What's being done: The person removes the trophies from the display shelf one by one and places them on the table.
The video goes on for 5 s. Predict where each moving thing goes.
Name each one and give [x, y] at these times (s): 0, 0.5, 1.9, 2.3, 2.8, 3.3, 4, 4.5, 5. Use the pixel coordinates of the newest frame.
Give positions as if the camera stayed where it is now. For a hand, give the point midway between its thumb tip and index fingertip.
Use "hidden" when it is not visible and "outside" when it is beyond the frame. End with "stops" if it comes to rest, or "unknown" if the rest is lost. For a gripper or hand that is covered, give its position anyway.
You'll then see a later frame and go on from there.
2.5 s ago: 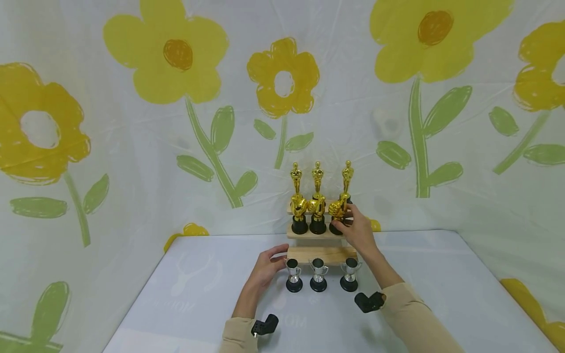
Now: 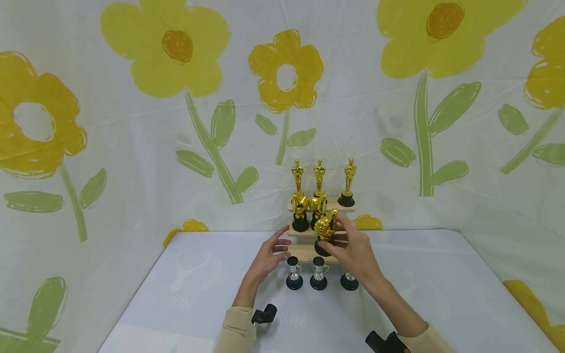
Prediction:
gold boxing glove trophy: [325, 231] [305, 263] [293, 286] stops
right hand: [323, 232] [303, 266] [291, 290] [291, 289] [291, 288] [292, 286] [296, 281] [307, 260] [318, 243]

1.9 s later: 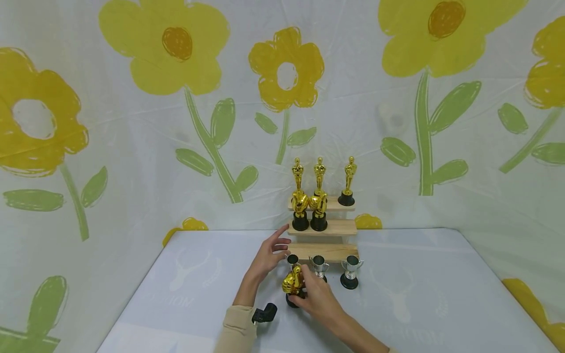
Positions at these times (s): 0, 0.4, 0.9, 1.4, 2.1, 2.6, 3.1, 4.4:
right hand: [291, 289] [291, 288] [291, 287] [293, 285] [297, 280] [307, 259] [319, 242] [324, 216]

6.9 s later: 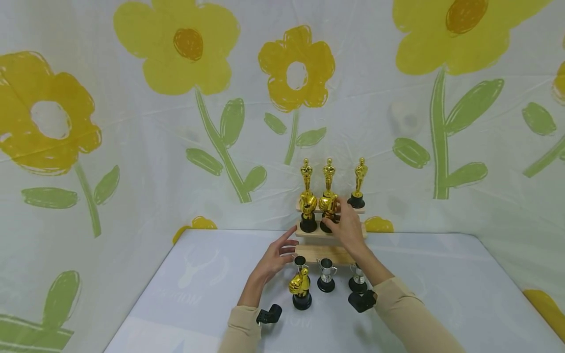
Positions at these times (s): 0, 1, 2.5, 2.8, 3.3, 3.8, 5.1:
gold boxing glove trophy: [328, 210] [329, 211] [329, 228] [330, 235] [331, 252] [332, 268] [328, 292]
right hand: [328, 209] [328, 212] [325, 229] [326, 237] [328, 254] [328, 268] [324, 292]

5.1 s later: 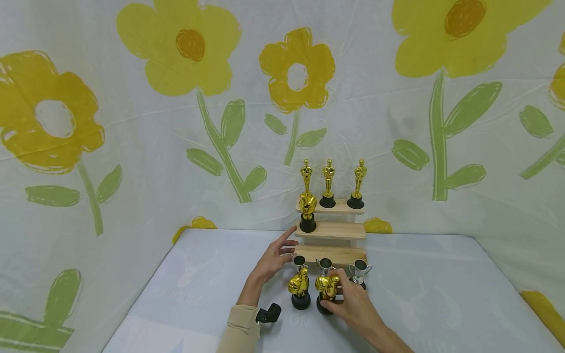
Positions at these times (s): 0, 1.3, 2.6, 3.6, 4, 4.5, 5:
right hand: [323, 292] [321, 291] [322, 292] [328, 281] [328, 268] [322, 240] [319, 223]

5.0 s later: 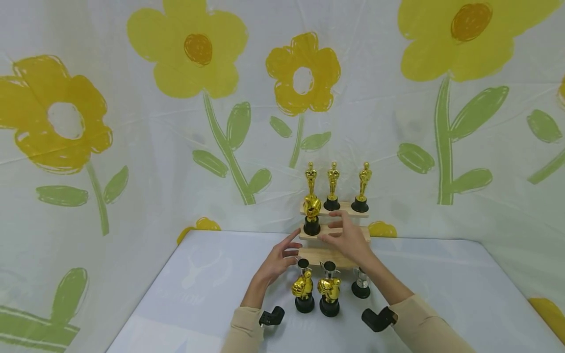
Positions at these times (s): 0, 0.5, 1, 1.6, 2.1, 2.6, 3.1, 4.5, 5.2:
gold boxing glove trophy: [312, 214] [312, 214] [312, 213] [312, 214] [315, 215] [316, 216] [316, 217] [328, 230] [347, 245]
right hand: [323, 225] [321, 216] [314, 213] [313, 212] [314, 212] [314, 213] [314, 214] [326, 226] [345, 244]

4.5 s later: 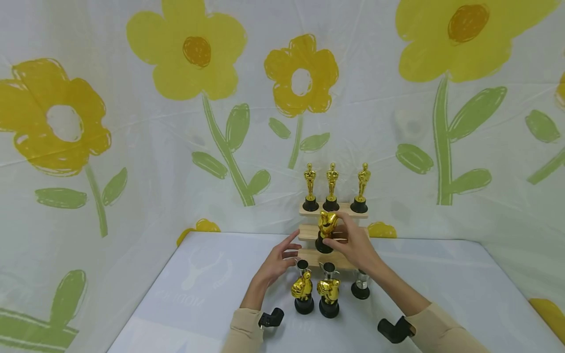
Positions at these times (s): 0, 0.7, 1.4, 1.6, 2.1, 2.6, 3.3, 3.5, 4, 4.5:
gold boxing glove trophy: [327, 230] [346, 246] [358, 276] [359, 286] [358, 298] stops
right hand: [325, 227] [344, 245] [357, 275] [358, 286] [356, 297] [355, 296] [355, 298] [358, 297] [373, 282] [379, 253]

